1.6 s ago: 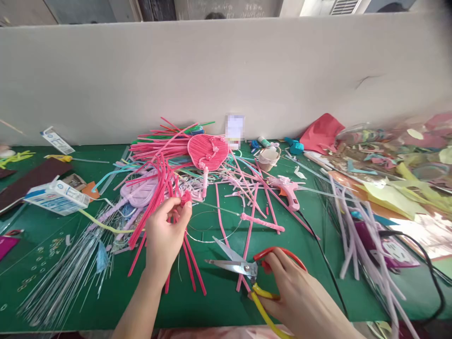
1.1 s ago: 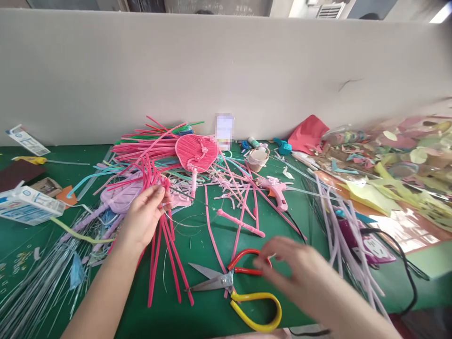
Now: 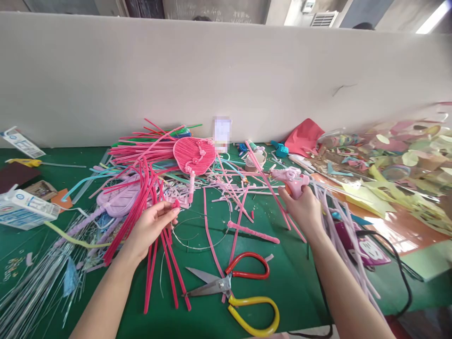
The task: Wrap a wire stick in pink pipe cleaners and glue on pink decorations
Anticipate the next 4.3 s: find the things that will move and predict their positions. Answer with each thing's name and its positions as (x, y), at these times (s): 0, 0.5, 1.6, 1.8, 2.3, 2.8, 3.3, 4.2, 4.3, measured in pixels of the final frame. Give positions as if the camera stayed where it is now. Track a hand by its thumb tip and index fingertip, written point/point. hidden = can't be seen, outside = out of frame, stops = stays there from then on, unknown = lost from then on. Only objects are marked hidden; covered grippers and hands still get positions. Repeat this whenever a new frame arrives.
pink hot glue gun: (292, 179) (289, 179) (290, 183) (301, 176) (312, 184) (238, 200) (238, 203) (228, 218) (228, 219)
light pink pipe cleaner: (268, 186) (264, 183) (264, 184) (266, 194) (271, 202) stops
left hand: (183, 209)/(179, 210) (217, 204)/(222, 201) (270, 185)/(269, 189) (265, 184)/(267, 191) (196, 197)/(191, 203) (184, 211)/(184, 203) (188, 217)/(181, 211) (191, 224)/(186, 220) (191, 225)/(186, 221)
right hand: (280, 189)/(291, 192) (273, 189)/(280, 187) (274, 191)/(283, 196) (281, 186)/(293, 192) (287, 195)/(312, 210) (234, 213)/(250, 223) (235, 215)/(249, 223) (230, 231)/(243, 243) (230, 232)/(243, 244)

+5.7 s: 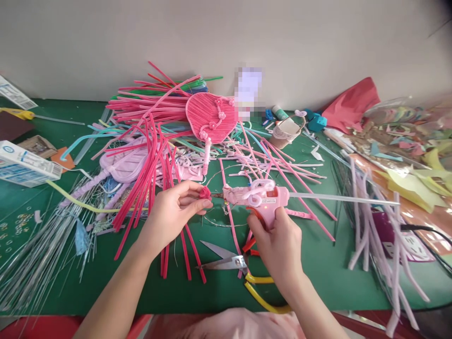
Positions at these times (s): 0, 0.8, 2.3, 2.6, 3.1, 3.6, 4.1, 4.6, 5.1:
pink hot glue gun: (261, 198) (264, 201) (284, 198) (284, 198) (284, 198) (310, 175) (313, 159) (309, 164) (328, 164)
wire hoop frame with pink wrapped handle: (242, 206) (241, 207) (241, 199) (241, 199) (241, 199) (249, 201) (249, 200) (249, 201) (235, 196)
left hand: (213, 199)/(206, 194) (212, 199)/(205, 195) (211, 196)/(205, 195) (211, 196)/(204, 195) (211, 196)/(203, 196) (209, 196)/(203, 195) (209, 194)/(202, 195) (207, 196)/(201, 198) (181, 186)/(174, 181)
right hand: (255, 214)/(275, 230) (260, 216)/(265, 223) (265, 211)/(292, 233) (264, 212)/(291, 232) (264, 212)/(291, 232) (284, 190)/(306, 200) (299, 167)/(312, 171) (295, 163)/(320, 167) (260, 154)/(237, 174)

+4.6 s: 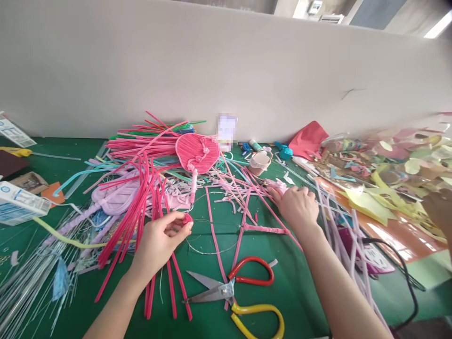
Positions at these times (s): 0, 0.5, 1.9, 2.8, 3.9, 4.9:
wire hoop frame with pink wrapped handle: (233, 226) (219, 222) (218, 252) (218, 254) (212, 241) (211, 240)
left hand: (194, 224)/(189, 226) (170, 217)/(164, 212) (205, 181)/(205, 195) (215, 192)/(208, 198) (146, 169)/(134, 180) (203, 201)/(200, 200)
right hand: (270, 190)/(291, 192) (230, 189)/(218, 203) (246, 221)/(223, 234) (248, 222)/(224, 235) (237, 220)/(240, 206) (259, 220)/(242, 202)

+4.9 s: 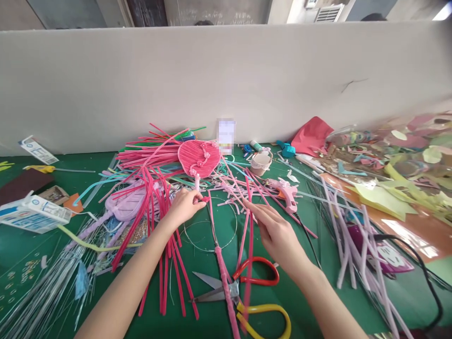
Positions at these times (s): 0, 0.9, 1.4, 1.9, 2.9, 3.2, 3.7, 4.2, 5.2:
pink hot glue gun: (286, 192) (289, 189) (291, 189) (268, 204) (267, 203) (267, 203) (267, 203) (308, 193) (279, 194)
wire hoop frame with pink wrapped handle: (216, 242) (222, 254) (226, 258) (227, 263) (228, 263) (228, 263) (228, 263) (225, 263) (222, 260)
single hot pink pipe cleaner: (250, 259) (254, 221) (254, 221) (254, 221) (254, 221) (254, 221) (254, 221) (254, 221) (281, 220)
left hand: (206, 204)/(203, 203) (217, 197)/(211, 191) (217, 196)/(215, 194) (220, 200)/(217, 196) (222, 202)/(218, 197) (222, 203)/(220, 198) (222, 204)/(219, 199) (218, 202)/(215, 199) (213, 201)/(212, 203)
right hand: (259, 220)/(241, 204) (280, 190)/(292, 193) (276, 207)/(297, 217) (265, 221)/(278, 235) (265, 221)/(283, 239) (265, 221)/(285, 239) (265, 221)/(284, 239) (288, 206)/(313, 224) (262, 192)/(259, 192)

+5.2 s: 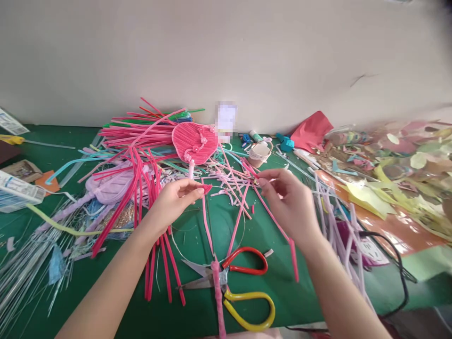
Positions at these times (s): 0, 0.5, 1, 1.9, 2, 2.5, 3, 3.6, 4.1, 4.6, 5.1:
wire hoop frame with pink wrapped handle: (213, 250) (214, 255) (215, 255) (215, 255) (215, 255) (216, 256) (216, 257) (217, 257) (217, 256) (219, 259) (223, 268)
single hot pink pipe cleaner: (279, 213) (261, 189) (258, 186) (261, 183) (261, 183) (264, 181) (265, 180) (255, 174) (255, 173) (245, 174) (245, 201)
left hand: (209, 189)/(206, 191) (210, 186)/(208, 193) (212, 188)/(210, 193) (217, 196)/(211, 194) (216, 196)/(212, 194) (216, 195)/(211, 197) (215, 198)/(211, 197) (215, 198)/(214, 198) (217, 195)/(214, 194) (220, 194)/(218, 199) (225, 198)/(220, 207)
right hand: (262, 183)/(258, 183) (233, 192)/(228, 196) (232, 191)/(228, 194) (231, 190)/(228, 192) (230, 190)/(228, 192) (231, 189)/(227, 191) (231, 188)/(225, 190) (222, 192)/(218, 192) (222, 190)/(218, 191) (224, 188)/(223, 193) (229, 195)/(228, 200)

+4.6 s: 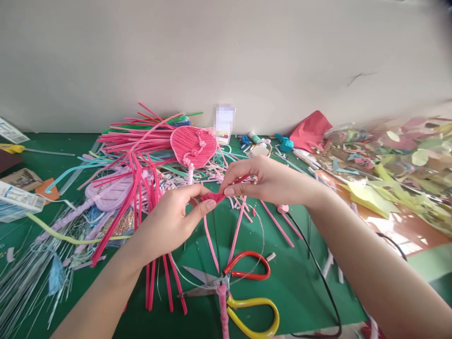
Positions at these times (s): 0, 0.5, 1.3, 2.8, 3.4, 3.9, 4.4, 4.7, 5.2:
pink hot glue gun: (282, 203) (282, 203) (282, 203) (282, 203) (274, 187) (291, 175) (289, 209) (259, 216) (256, 212)
wire hoop frame with pink wrapped handle: (219, 267) (223, 277) (224, 300) (215, 270) (210, 267) stops
single hot pink pipe cleaner: (244, 178) (244, 207) (259, 278) (210, 223) (205, 277) (204, 277) (207, 280) stops
left hand: (219, 199)/(217, 205) (224, 205)/(219, 213) (221, 224)/(221, 232) (205, 200)/(200, 205) (197, 197)/(192, 201) (194, 198)/(191, 203) (195, 196)/(193, 204) (196, 198)/(195, 201) (198, 198)/(197, 201)
right hand: (223, 193)/(222, 198) (227, 201)/(227, 206) (234, 226)/(232, 227) (207, 221)/(213, 197) (263, 190)/(275, 197) (283, 185)/(296, 181) (266, 217)/(283, 211) (247, 223)/(253, 219) (245, 223)/(252, 216)

